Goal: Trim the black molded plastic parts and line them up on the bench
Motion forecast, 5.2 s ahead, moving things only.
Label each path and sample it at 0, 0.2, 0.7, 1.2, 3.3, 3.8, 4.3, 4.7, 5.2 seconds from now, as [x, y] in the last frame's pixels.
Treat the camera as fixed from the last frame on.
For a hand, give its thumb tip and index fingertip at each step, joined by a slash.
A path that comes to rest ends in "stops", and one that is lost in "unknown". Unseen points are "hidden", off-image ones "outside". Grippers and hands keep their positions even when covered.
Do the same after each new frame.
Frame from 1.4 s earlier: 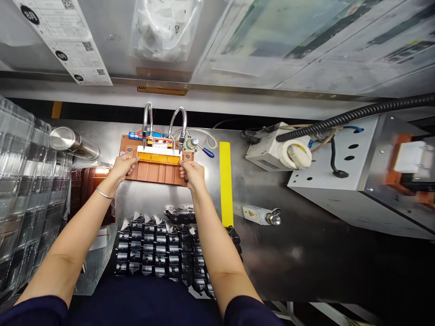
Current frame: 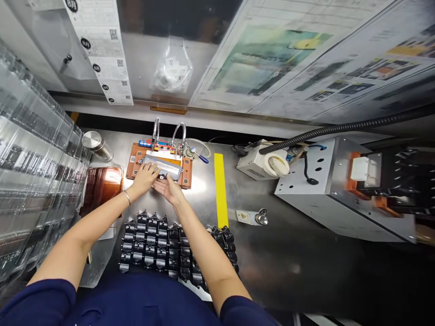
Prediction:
blue-handled valve lever: [203, 159] [203, 159] [203, 159] [205, 145] [201, 154] stops
black molded plastic part: [163, 168] [165, 169] [165, 165] [165, 164] [142, 228] [151, 238] [154, 247] [152, 240] [87, 251]
left hand: [155, 175]/[160, 171] [155, 175]/[161, 170] [158, 171]/[163, 167] [164, 175]/[163, 167] [133, 272]/[126, 253] [145, 302]/[136, 273] outside/[136, 294] outside outside
right hand: [164, 171]/[160, 179] [172, 178]/[172, 183] [198, 167]/[198, 165] [206, 149]/[204, 149] [254, 227]/[256, 221] [213, 258]/[211, 237] [207, 266]/[198, 240] [160, 299]/[152, 283] [136, 272]/[129, 245]

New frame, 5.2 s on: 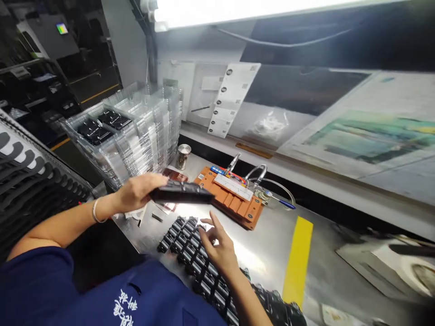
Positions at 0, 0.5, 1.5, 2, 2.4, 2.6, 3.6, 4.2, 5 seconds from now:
amber film strip: hidden hidden [164, 187] [175, 186] [177, 178] [170, 180] [192, 190] [259, 236] [258, 216]
black molded plastic part: [182, 193] [150, 107] [156, 108] [156, 108] [156, 108] [156, 108] [156, 108] hidden hidden
left hand: [156, 191]/[167, 185] [133, 102]/[135, 109] [154, 185]/[152, 185] [167, 186]/[169, 189] [170, 189]/[171, 184] [171, 189]/[172, 188] [158, 185]/[160, 186] [191, 193]/[191, 190] [279, 211]/[268, 217]
right hand: [203, 227]/[203, 210] [158, 208]/[161, 196] [161, 201]/[161, 198] [166, 192]/[166, 186] [172, 187]/[171, 186] [170, 188]/[170, 188] [203, 195]/[202, 198] [268, 246]/[260, 244] [274, 224]/[269, 225]

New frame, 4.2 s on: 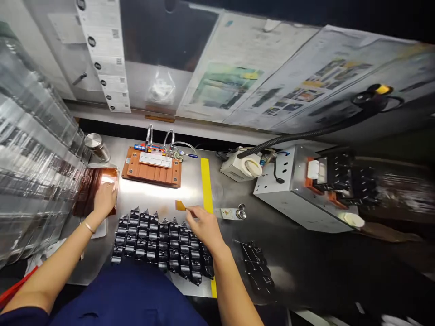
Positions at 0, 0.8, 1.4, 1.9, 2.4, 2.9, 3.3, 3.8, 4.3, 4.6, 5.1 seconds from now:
amber film strip: [181, 206] [176, 187] [159, 162] [159, 161] [160, 161] [157, 161] [157, 161] [157, 161] hidden hidden hidden
black molded plastic part: hidden hidden hidden hidden hidden [203, 231] [218, 238] [156, 170] [158, 162] stops
left hand: [120, 190]/[119, 186] [188, 169]/[183, 177] [145, 156]/[145, 162] [145, 159]/[143, 160] [145, 159]/[142, 160] [138, 160]/[138, 162] [137, 177]/[136, 179] [151, 180]/[153, 175] [148, 171]/[154, 165] [148, 172]/[152, 165] [152, 171]/[152, 165]
right hand: [188, 211]/[183, 211] [187, 187]/[184, 189] [173, 168]/[173, 168] [175, 167]/[175, 168] [174, 168]/[174, 168] [195, 185]/[196, 188] [216, 245]/[217, 243] [156, 179]/[154, 174] [190, 164]/[191, 161] [193, 154]/[193, 154] [194, 155]/[194, 155]

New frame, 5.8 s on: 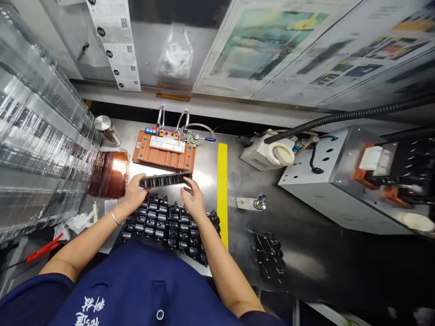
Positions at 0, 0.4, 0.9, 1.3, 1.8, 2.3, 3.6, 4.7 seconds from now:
amber film strip: hidden hidden hidden hidden [107, 179] [100, 177] [192, 189] [171, 149]
black molded plastic part: [165, 181] [153, 207] outside outside outside outside hidden hidden
left hand: [146, 184]/[146, 175] [123, 225]/[136, 221] outside outside [96, 184]/[97, 186] [101, 190]/[106, 187] [132, 172]/[131, 164] [155, 149]/[153, 152]
right hand: [182, 187]/[183, 176] [130, 245]/[126, 233] [122, 218]/[121, 210] [106, 204]/[105, 187] [111, 203]/[107, 197] [102, 188]/[101, 192] [202, 196]/[197, 197] [186, 154]/[187, 156]

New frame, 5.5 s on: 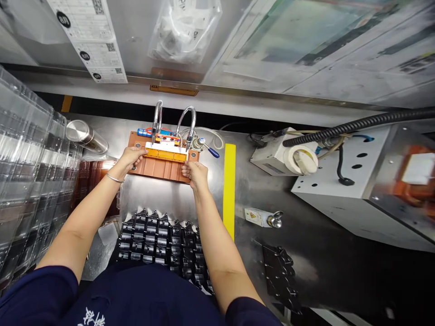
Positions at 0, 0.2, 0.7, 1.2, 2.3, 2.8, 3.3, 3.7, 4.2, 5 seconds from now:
black molded plastic part: hidden hidden [223, 258] [232, 236] [161, 159] [162, 160] [165, 169] [163, 273] outside hidden
left hand: [148, 151]/[142, 153] [148, 152]/[142, 154] [137, 154]/[134, 157] [133, 179]/[133, 180] [156, 172]/[161, 161] [154, 173]/[161, 161] [148, 164]/[141, 157] [121, 259]/[135, 260] outside unknown
right hand: [185, 162]/[187, 164] [185, 162]/[188, 164] [211, 196]/[213, 194] [224, 238]/[232, 230] [214, 153]/[215, 152] [220, 146]/[219, 147] [184, 174]/[187, 160] [182, 241]/[177, 229] outside/[103, 322] unknown

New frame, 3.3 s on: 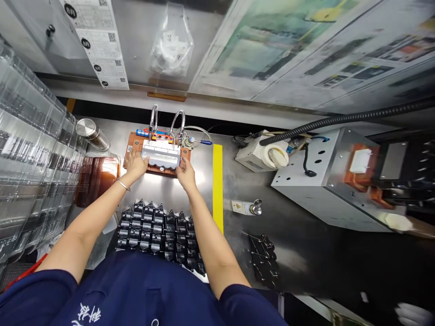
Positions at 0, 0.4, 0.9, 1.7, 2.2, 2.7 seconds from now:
black molded plastic part: [162, 159] [160, 230] [129, 303] hidden hidden hidden
left hand: [147, 158]/[140, 152] [124, 231]/[137, 227] [101, 292]/[115, 282] unknown
right hand: [178, 167]/[181, 155] [176, 219]/[172, 211] [117, 301]/[108, 281] unknown

